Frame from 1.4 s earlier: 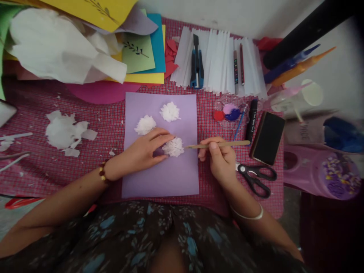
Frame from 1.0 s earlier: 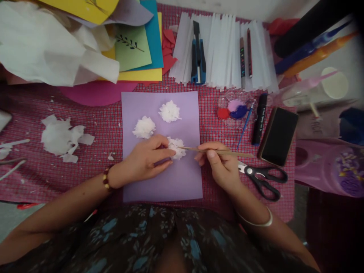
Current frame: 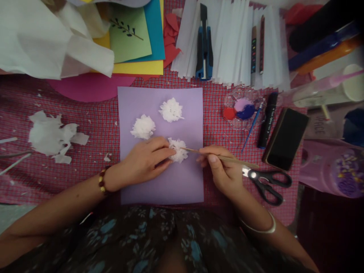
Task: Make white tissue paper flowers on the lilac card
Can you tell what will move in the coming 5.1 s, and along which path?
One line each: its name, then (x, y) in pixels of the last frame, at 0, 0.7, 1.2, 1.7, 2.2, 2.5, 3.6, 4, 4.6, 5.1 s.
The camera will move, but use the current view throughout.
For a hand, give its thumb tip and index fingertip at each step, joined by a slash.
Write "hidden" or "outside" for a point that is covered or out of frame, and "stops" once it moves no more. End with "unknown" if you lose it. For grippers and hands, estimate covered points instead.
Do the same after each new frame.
thin wooden stick: (219, 157) (225, 161) (217, 160) (221, 160) (216, 154) (223, 153) (212, 159) (213, 159) (212, 169) (208, 176)
small white tissue scrap: hidden hidden hidden hidden hidden hidden (55, 162) (40, 162) (130, 148) (173, 143)
left hand: (170, 158)/(175, 155) (171, 159)/(176, 155) (171, 158)/(176, 154) (172, 160)/(178, 156) (172, 160)/(178, 158) (172, 161)/(178, 157) (62, 156)/(64, 156) (39, 158)/(42, 162) (132, 148)/(126, 147) (174, 147)/(178, 139)
right hand: (208, 156)/(198, 152) (211, 160)/(200, 158) (206, 160)/(196, 158) (210, 159)/(199, 157) (206, 153)/(195, 150) (211, 152)/(199, 151) (203, 157)/(197, 155) (203, 156)/(196, 155) (199, 168)/(189, 164) (196, 175)/(184, 171)

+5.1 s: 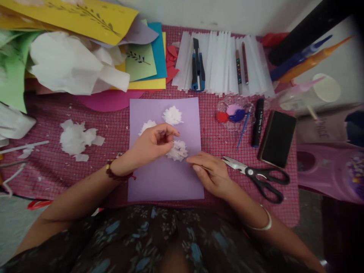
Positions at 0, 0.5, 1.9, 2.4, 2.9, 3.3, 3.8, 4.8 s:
thin wooden stick: (205, 168) (208, 164) (213, 160) (210, 159) (214, 155) (217, 158) (204, 159) (209, 161)
small white tissue scrap: (174, 141) (175, 145) (167, 152) (167, 153) (174, 146) (178, 144) (172, 142) (160, 137)
left hand: (175, 144)/(178, 137) (176, 146)/(180, 139) (160, 143)/(171, 138) (164, 148)/(161, 152) (174, 145)/(170, 152) (177, 145)/(171, 152) (171, 137)/(164, 146) (176, 153)/(173, 157)
right hand: (194, 167)/(184, 164) (196, 164)/(186, 161) (203, 160)/(194, 156) (200, 158)/(191, 155) (202, 153)/(193, 150) (209, 158)/(198, 153) (194, 159)/(185, 156) (202, 161)/(192, 158)

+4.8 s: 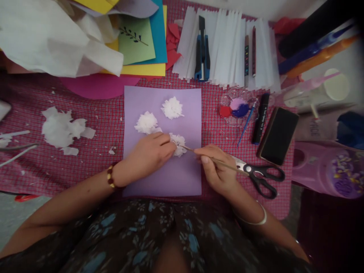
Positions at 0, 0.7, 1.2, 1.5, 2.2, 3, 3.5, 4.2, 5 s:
thin wooden stick: (210, 159) (204, 161) (203, 164) (228, 156) (210, 153) (208, 153) (212, 148) (212, 147) (215, 149)
left hand: (174, 149)/(171, 152) (174, 149)/(170, 153) (177, 147)/(177, 148) (177, 148)/(175, 150) (174, 151)/(173, 152) (174, 151)/(172, 154) (175, 151)/(175, 152) (168, 140)/(170, 141) (154, 137)/(155, 136)
right hand: (203, 158)/(192, 155) (195, 157)/(186, 155) (190, 157)/(183, 156) (214, 156)/(204, 151) (201, 154)/(193, 151) (199, 152)/(191, 149) (205, 147)/(196, 147) stops

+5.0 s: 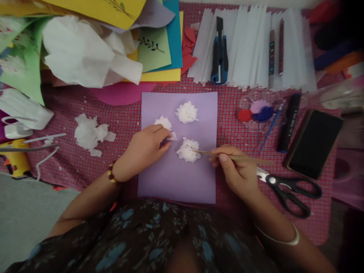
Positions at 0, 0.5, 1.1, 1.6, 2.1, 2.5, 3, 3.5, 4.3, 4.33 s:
thin wooden stick: (232, 157) (232, 158) (252, 165) (234, 167) (230, 165) (222, 165) (222, 164) (222, 164) (240, 152) (238, 152)
small white tissue scrap: (172, 136) (185, 141) hidden hidden hidden hidden hidden hidden hidden hidden
left hand: (168, 141)/(169, 140) (179, 142)/(179, 148) (188, 155)/(193, 156) (189, 156)/(190, 158) (188, 154)/(195, 152) (183, 142)/(186, 138) (192, 158)/(201, 136) (195, 157)/(202, 142) (203, 156)/(194, 141) (203, 154)/(195, 141)
right hand: (219, 156)/(210, 154) (217, 157)/(208, 156) (236, 161)/(225, 156) (219, 163)/(208, 162) (215, 161)/(204, 158) (208, 159)/(198, 158) (208, 158)/(200, 159) (211, 161)/(201, 159) (233, 147)/(223, 147) (232, 147)/(223, 148)

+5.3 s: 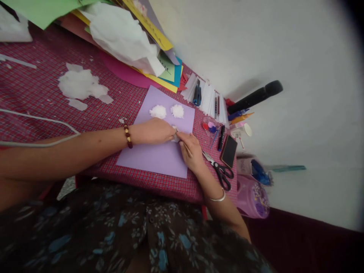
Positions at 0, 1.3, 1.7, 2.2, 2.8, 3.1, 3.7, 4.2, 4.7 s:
thin wooden stick: (184, 144) (198, 141) (199, 141) (193, 145) (200, 140) (199, 139) (206, 139) (207, 137) (198, 140)
left hand: (172, 135)/(168, 137) (168, 132)/(169, 135) (171, 126)/(171, 129) (168, 128)/(170, 131) (169, 134)/(173, 131) (173, 134)/(175, 126) (174, 133)/(176, 128) (175, 138)/(180, 126) (175, 138)/(183, 128)
right hand: (181, 143)/(175, 135) (193, 138)/(188, 139) (193, 137)/(188, 138) (186, 142)/(181, 142) (195, 136)/(190, 138) (193, 136)/(190, 139) (199, 136)/(195, 139) (202, 133)/(198, 137) (192, 138)/(187, 137)

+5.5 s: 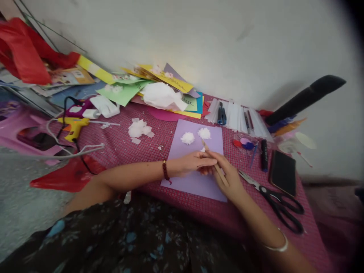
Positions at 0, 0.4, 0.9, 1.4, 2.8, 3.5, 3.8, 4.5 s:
thin wooden stick: (215, 162) (169, 129) (167, 125) (222, 147) (230, 143) stops
dark patterned pen with grey cap: (247, 121) (247, 121) (247, 121) (247, 121) (247, 121) (247, 121) (246, 119) (214, 148)
left hand: (220, 162)/(213, 171) (173, 137)/(168, 140) (165, 130)/(160, 132) (225, 157)/(218, 168) (182, 147)/(186, 144) (175, 134)/(178, 134) (175, 135)/(178, 136) (188, 144)/(196, 126)
right hand: (212, 167)/(207, 152) (218, 166)/(211, 164) (216, 165)/(208, 163) (224, 164)/(212, 159) (225, 161)/(221, 155) (248, 125)/(252, 126) (247, 126)/(249, 128) (222, 153)/(217, 152)

